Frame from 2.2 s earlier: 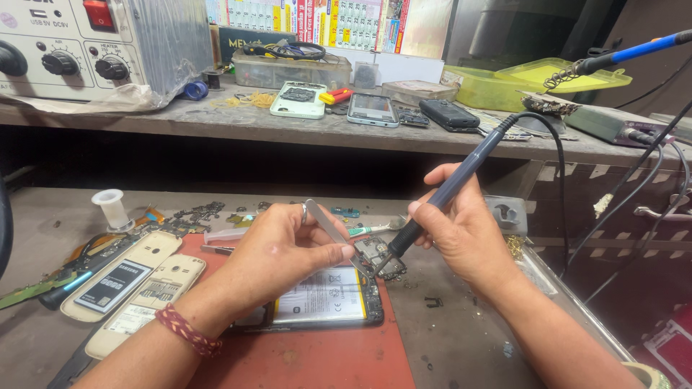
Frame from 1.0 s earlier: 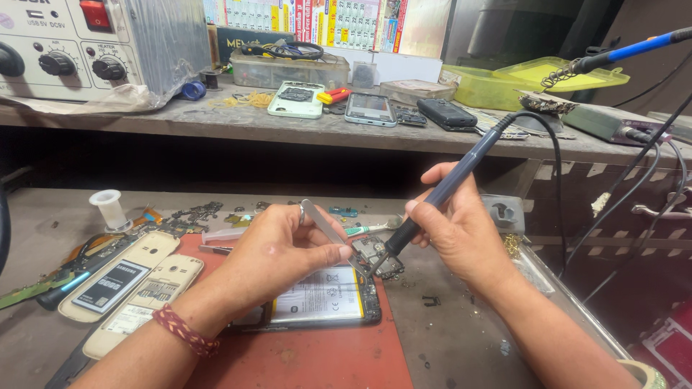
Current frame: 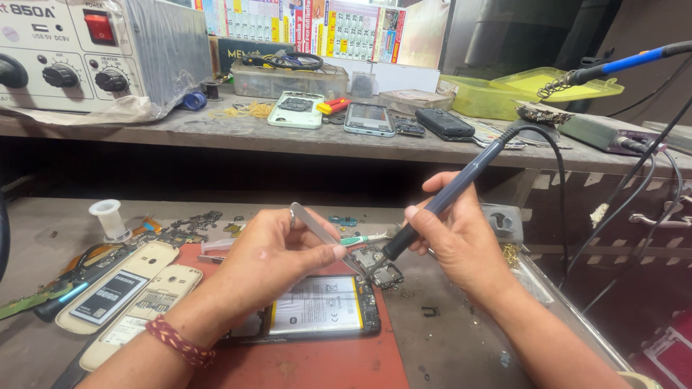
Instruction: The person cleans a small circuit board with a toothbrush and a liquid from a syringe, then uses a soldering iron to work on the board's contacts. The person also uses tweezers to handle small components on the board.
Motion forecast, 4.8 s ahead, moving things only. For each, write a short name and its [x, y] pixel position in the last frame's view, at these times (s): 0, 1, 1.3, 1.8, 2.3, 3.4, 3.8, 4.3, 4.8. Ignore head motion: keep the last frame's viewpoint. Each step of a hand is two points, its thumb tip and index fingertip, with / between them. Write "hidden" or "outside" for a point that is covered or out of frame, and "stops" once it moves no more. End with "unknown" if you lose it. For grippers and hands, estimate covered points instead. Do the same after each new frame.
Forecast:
dark grey soldering iron: [446, 198] [455, 193] [447, 196] [446, 195] [459, 190] [477, 198] stops
flat steel tweezers: [328, 238] [326, 239] [326, 246] [317, 237] [296, 205] [377, 241] [379, 236] [397, 240] [401, 241]
left hand: [343, 254]/[339, 246] [337, 250]/[336, 241] [338, 254]/[335, 246] [330, 245]/[327, 237] [310, 216]/[308, 210] [368, 242]/[373, 236] [364, 236]/[379, 228] [387, 235]/[402, 230] [385, 230]/[393, 234]
right hand: [412, 212]/[426, 188] [422, 200]/[440, 180] [414, 204]/[430, 185] [414, 206]/[428, 188] [431, 190]/[442, 183] [455, 185]/[467, 188] [455, 187]/[469, 187] stops

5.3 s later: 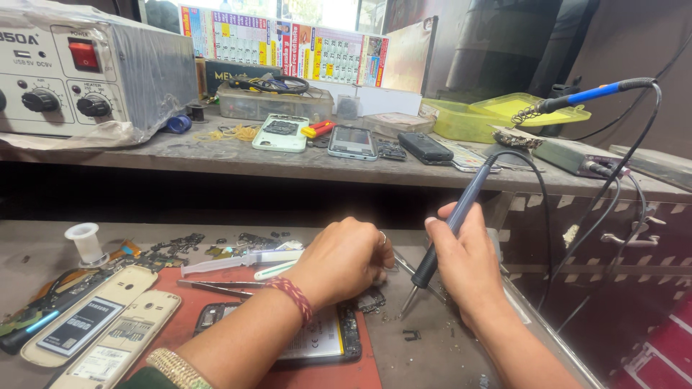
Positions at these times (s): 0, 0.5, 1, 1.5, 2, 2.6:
dark grey soldering iron: [451, 225] [471, 214] [563, 177] [548, 189] [549, 215] [560, 239]
left hand: [379, 274]/[388, 263] [357, 246]/[361, 240] [357, 235]/[357, 232] [356, 237]/[353, 239] [356, 241]/[355, 242] [358, 242]/[354, 245]
right hand: [432, 222]/[444, 217] [450, 212]/[460, 203] [538, 173]/[560, 162] [517, 189]/[544, 177] [510, 215]/[518, 210] [517, 232]/[514, 234]

